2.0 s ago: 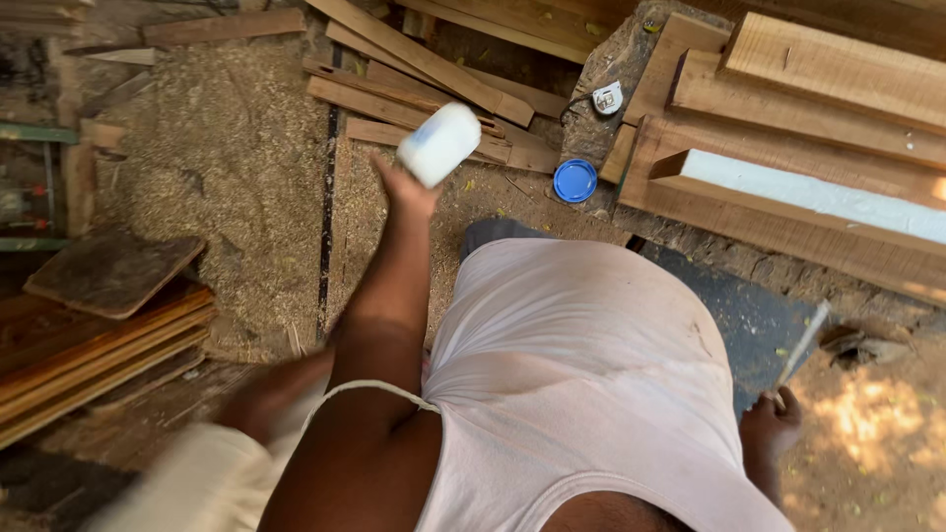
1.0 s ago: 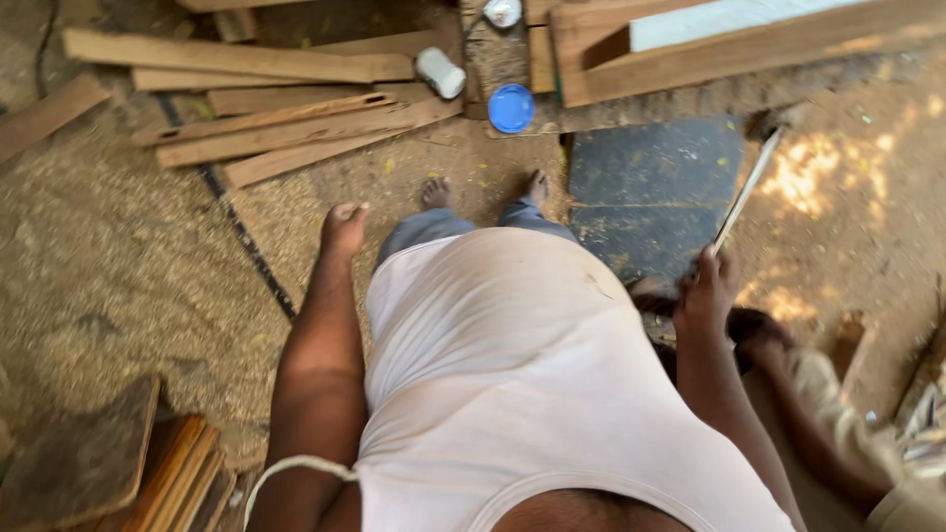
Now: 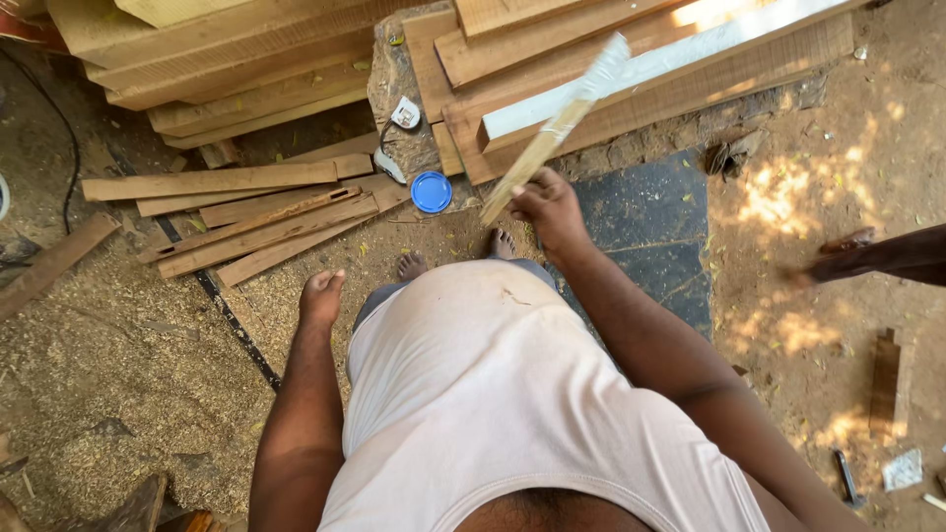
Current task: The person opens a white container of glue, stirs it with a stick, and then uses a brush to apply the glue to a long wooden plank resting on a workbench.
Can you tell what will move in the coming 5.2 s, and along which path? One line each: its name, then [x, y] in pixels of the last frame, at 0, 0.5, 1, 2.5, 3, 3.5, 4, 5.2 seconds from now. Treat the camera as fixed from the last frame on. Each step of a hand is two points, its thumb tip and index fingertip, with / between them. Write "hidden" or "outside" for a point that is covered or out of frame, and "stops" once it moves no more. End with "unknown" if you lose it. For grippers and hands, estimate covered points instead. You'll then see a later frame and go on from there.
flat wooden stick with glue-coated end: [556, 130] [511, 102] [379, 121] [435, 201] stops
left hand: [346, 264]/[330, 267] [472, 209]/[470, 203] [403, 178]/[397, 173] [418, 234]/[430, 239] [560, 334]/[615, 333] [657, 416]/[653, 376] [666, 464]/[660, 429] [495, 504]/[529, 441]
right hand: [514, 189]/[515, 179] [496, 204]/[486, 178] [590, 220]/[597, 201] [585, 461]/[594, 445] [631, 400]/[650, 376] [630, 445]/[640, 449] [657, 470]/[641, 464] [509, 453]/[510, 452]

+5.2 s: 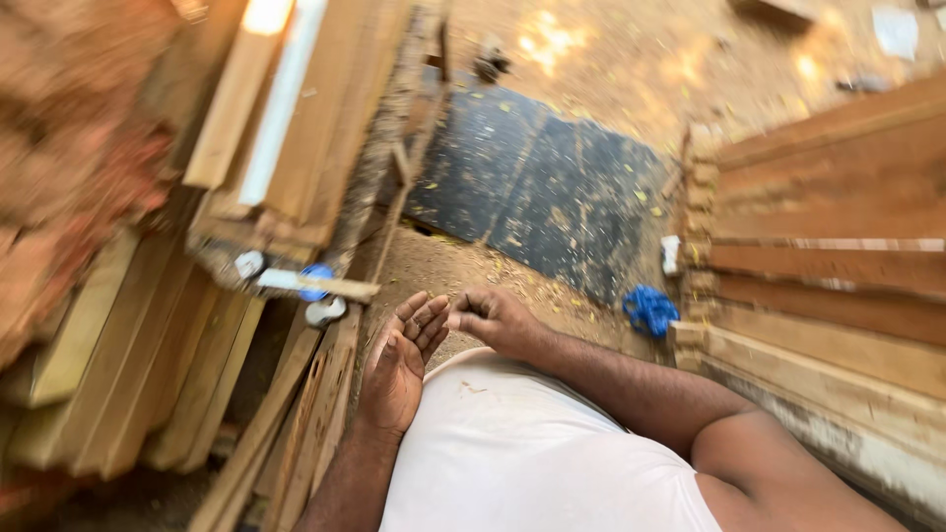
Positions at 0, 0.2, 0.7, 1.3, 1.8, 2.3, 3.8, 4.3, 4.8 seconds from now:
left hand: [393, 335]/[423, 294] [312, 463]/[352, 382] outside outside outside outside outside outside outside
right hand: [449, 325]/[457, 325] [398, 408]/[402, 393] [358, 441]/[350, 428] [278, 509]/[276, 490] [272, 496]/[278, 486] outside outside outside outside

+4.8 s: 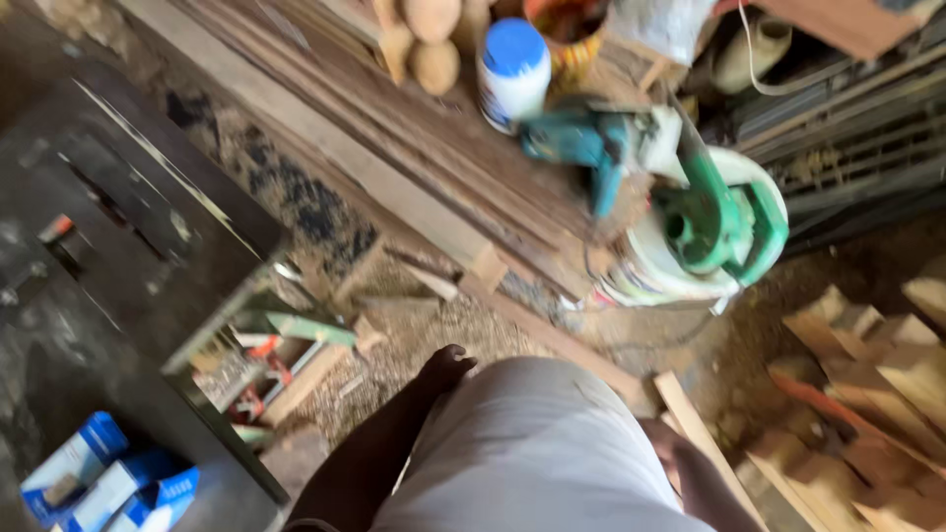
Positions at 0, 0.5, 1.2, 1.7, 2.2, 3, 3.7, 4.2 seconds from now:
white plastic glue jar with blue label: [513, 83] [513, 83] [530, 82] [515, 89] [521, 208] [537, 485] outside outside
round blue jar lid: [513, 46] [513, 46] [534, 56] [529, 50] [538, 171] [560, 459] outside outside
left hand: [484, 356]/[473, 343] [439, 321]/[429, 316] [559, 80]/[539, 34] [537, 85]/[518, 39] unknown
right hand: [616, 410]/[604, 412] [585, 409]/[589, 390] [615, 430]/[620, 414] [676, 474]/[686, 466] [668, 412]/[677, 395] [499, 495]/[596, 458] outside outside

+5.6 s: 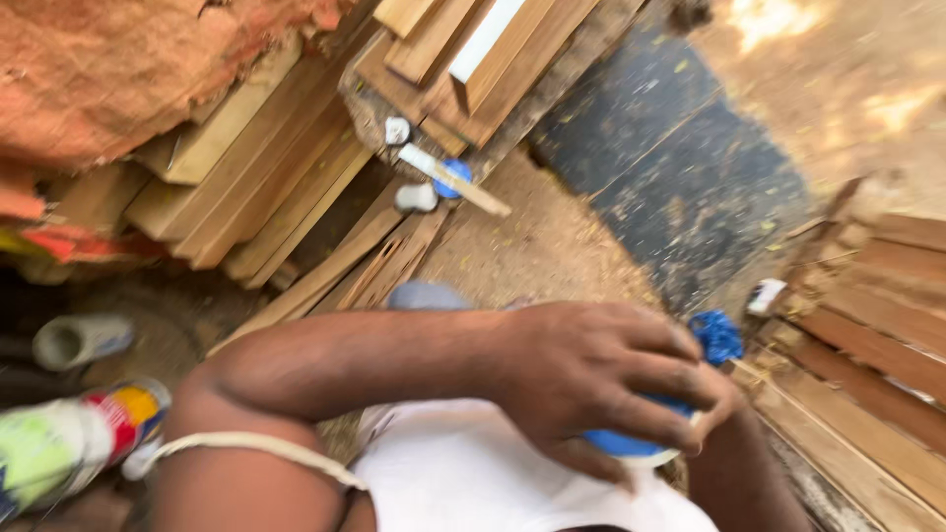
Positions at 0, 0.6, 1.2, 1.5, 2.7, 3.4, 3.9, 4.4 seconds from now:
white plastic glue jar with blue label: [647, 451] [746, 366] [633, 244] [564, 226] [583, 185] [830, 186] outside outside
round blue jar lid: [633, 432] [723, 352] [614, 237] [564, 146] [448, 77] stops
round printed foil seal: hidden hidden hidden [564, 211] [608, 169] [819, 174] [939, 219] outside
left hand: [639, 488]/[715, 435] [762, 374]/[794, 307] [639, 229]/[662, 179] [589, 129]/[613, 108] [489, 59]/[528, 19] [878, 167]/[880, 124] outside outside
right hand: [620, 401]/[635, 295] [671, 372]/[719, 291] [567, 288]/[628, 197] [524, 259]/[604, 178] [537, 218]/[606, 161] [757, 245]/[824, 159] outside/[911, 210] outside

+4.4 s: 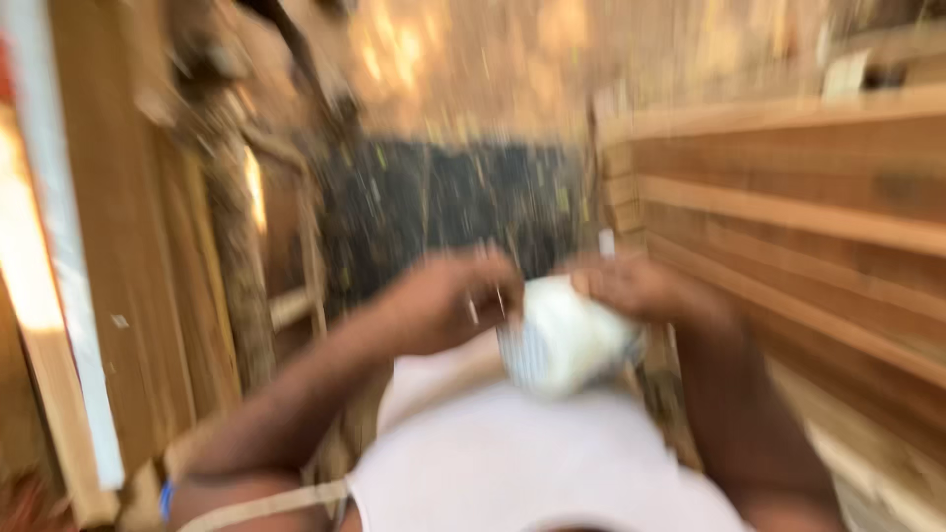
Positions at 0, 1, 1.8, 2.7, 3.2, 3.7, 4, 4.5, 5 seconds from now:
white plastic glue jar with blue label: [569, 334] [423, 45] [424, 37] [441, 24] outside outside outside [412, 70] [417, 157]
round printed foil seal: [522, 352] [411, 70] [416, 68] [433, 55] [455, 37] [446, 2] [449, 19] [372, 130] [238, 275]
left hand: [509, 324]/[514, 305] [381, 81]/[367, 94] [370, 82]/[371, 107] [382, 63]/[378, 76] [409, 38]/[381, 43] [424, 1]/outside [406, 2]/[385, 1] [372, 167]/[356, 177] [319, 252]/[308, 244]
right hand: [576, 284]/[553, 283] [369, 59]/[403, 100] [383, 72]/[418, 99] [392, 49]/[428, 84] [387, 3]/[427, 56] outside/[417, 23] outside/[410, 29] [357, 25]/[379, 92] [365, 117]/[388, 165]

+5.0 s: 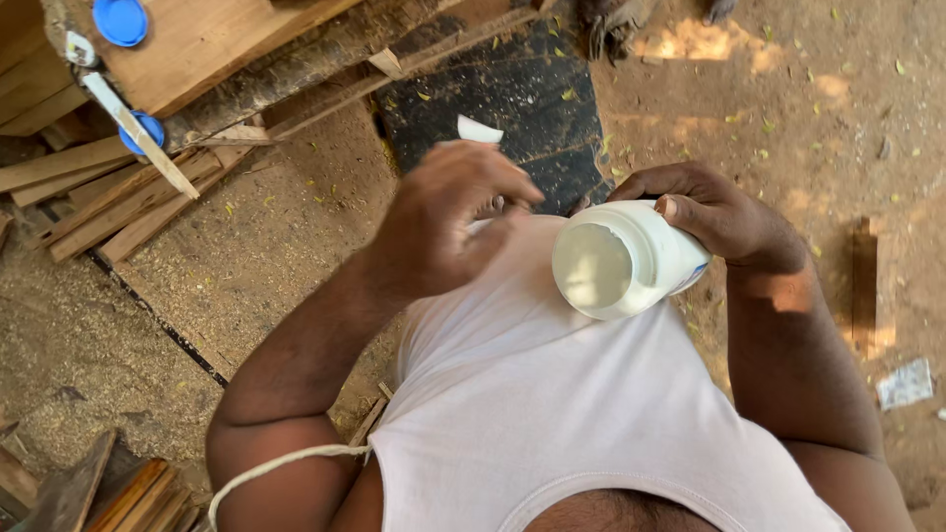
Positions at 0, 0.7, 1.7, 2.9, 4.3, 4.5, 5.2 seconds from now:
white plastic glue jar with blue label: [631, 257] [623, 292] [595, 288] [604, 276] [582, 268] stops
left hand: [523, 206]/[530, 198] [587, 271]/[593, 259] [548, 272]/[548, 258] [464, 219]/[451, 207] [542, 235]/[544, 220] [536, 235]/[547, 212] [532, 247]/[535, 221]
right hand: [667, 211]/[614, 215] [653, 250]/[607, 241] [613, 244]/[572, 241] [639, 234]/[589, 233] [600, 220]/[564, 219] [595, 217]/[563, 217] [607, 216]/[566, 220]

